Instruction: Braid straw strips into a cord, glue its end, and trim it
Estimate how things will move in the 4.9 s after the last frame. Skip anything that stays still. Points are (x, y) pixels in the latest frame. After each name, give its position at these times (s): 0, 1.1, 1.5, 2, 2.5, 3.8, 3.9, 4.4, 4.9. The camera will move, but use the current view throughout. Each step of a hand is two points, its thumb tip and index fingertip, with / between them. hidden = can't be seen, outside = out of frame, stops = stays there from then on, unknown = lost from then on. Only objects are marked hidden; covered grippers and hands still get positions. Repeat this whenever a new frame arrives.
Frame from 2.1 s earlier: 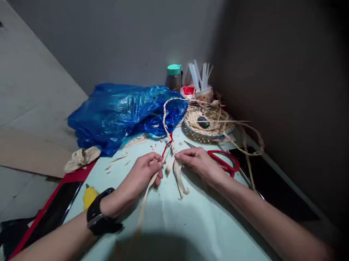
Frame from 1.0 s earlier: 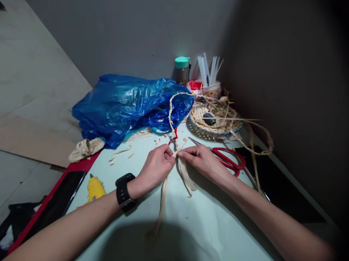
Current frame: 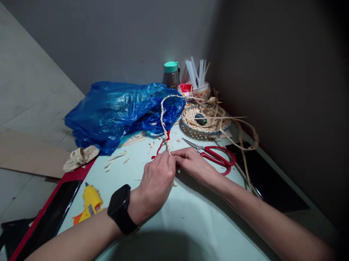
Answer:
left hand: (168, 165)/(172, 166) (184, 161)/(179, 159) (178, 162)/(175, 164) (176, 158)/(173, 165) (172, 158)/(170, 167) (170, 160)/(172, 169) (173, 163)/(177, 170) (170, 154)/(170, 158) (176, 161)/(174, 169)
right hand: (173, 161)/(180, 167) (175, 158)/(177, 166) (178, 159)/(175, 157) (183, 159)/(189, 169) (184, 184)/(172, 172) (175, 160)/(181, 174) (175, 160)/(180, 173) (172, 159)/(168, 163) (184, 162)/(183, 163)

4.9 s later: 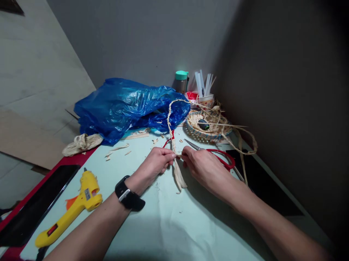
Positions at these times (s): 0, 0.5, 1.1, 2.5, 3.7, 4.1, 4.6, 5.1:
long straw strip: (242, 158) (242, 158) (242, 158) (242, 158) (242, 158) (247, 167) (262, 201) (223, 186)
right hand: (187, 158)/(184, 160) (178, 171)/(172, 167) (174, 161)/(174, 165) (216, 124)/(218, 119) (259, 168)/(240, 169) (253, 174)/(247, 177) (290, 242)/(268, 229) unknown

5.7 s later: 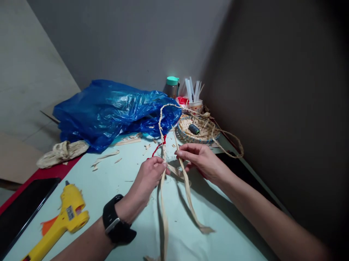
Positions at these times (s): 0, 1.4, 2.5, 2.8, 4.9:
long straw strip: (185, 181) (175, 173) (180, 176) (183, 176) (205, 211)
left hand: (170, 163)/(167, 166) (175, 167)/(176, 170) (178, 173)/(177, 171) (179, 172)/(176, 170) (171, 160)/(167, 169)
right hand: (176, 153)/(178, 156) (174, 164)/(175, 164) (174, 170)/(177, 166) (179, 168)/(177, 161) unknown

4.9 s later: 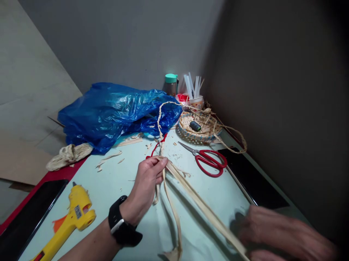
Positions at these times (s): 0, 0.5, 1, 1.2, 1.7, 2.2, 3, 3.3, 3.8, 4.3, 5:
long straw strip: (204, 208) (187, 209) (184, 208) (187, 206) (190, 210) (191, 208) (185, 207) (187, 205) (214, 207) (185, 163) (185, 167)
left hand: (171, 158)/(168, 168) (177, 162)/(176, 163) (177, 165)/(168, 149) (174, 160)/(172, 161) (173, 158)/(170, 167) (173, 159)/(173, 164) (173, 161)/(170, 168) (174, 160)/(175, 166) (175, 161)/(176, 163) (175, 161)/(175, 161) (175, 163)/(177, 163)

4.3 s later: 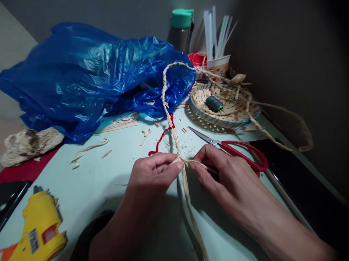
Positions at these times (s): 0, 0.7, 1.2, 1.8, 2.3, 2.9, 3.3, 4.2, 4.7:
long straw strip: (204, 167) (204, 174) hidden hidden hidden hidden hidden hidden hidden
left hand: (188, 163)/(186, 161) (188, 166)/(189, 164) (188, 165)/(194, 173) (189, 167)/(185, 159) (190, 170)/(179, 152) (185, 168)/(178, 150) (182, 165)/(182, 163) (186, 165)/(185, 167) (189, 169)/(187, 186)
right hand: (193, 163)/(198, 175) (198, 170)/(200, 182) (198, 183)/(184, 181) (194, 176)/(191, 185) (183, 167)/(184, 176) (179, 169)/(174, 177) (187, 165)/(183, 176) (191, 168)/(188, 183) (191, 171)/(189, 183)

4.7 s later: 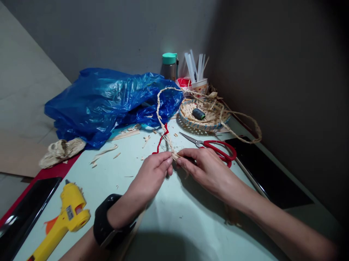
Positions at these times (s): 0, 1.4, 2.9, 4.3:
left hand: (176, 159)/(175, 170) (174, 157)/(175, 168) (177, 177)/(180, 174) (174, 161)/(176, 174)
right hand: (177, 159)/(177, 169) (175, 154)/(175, 154) (172, 161)/(180, 174) (183, 177)/(179, 177)

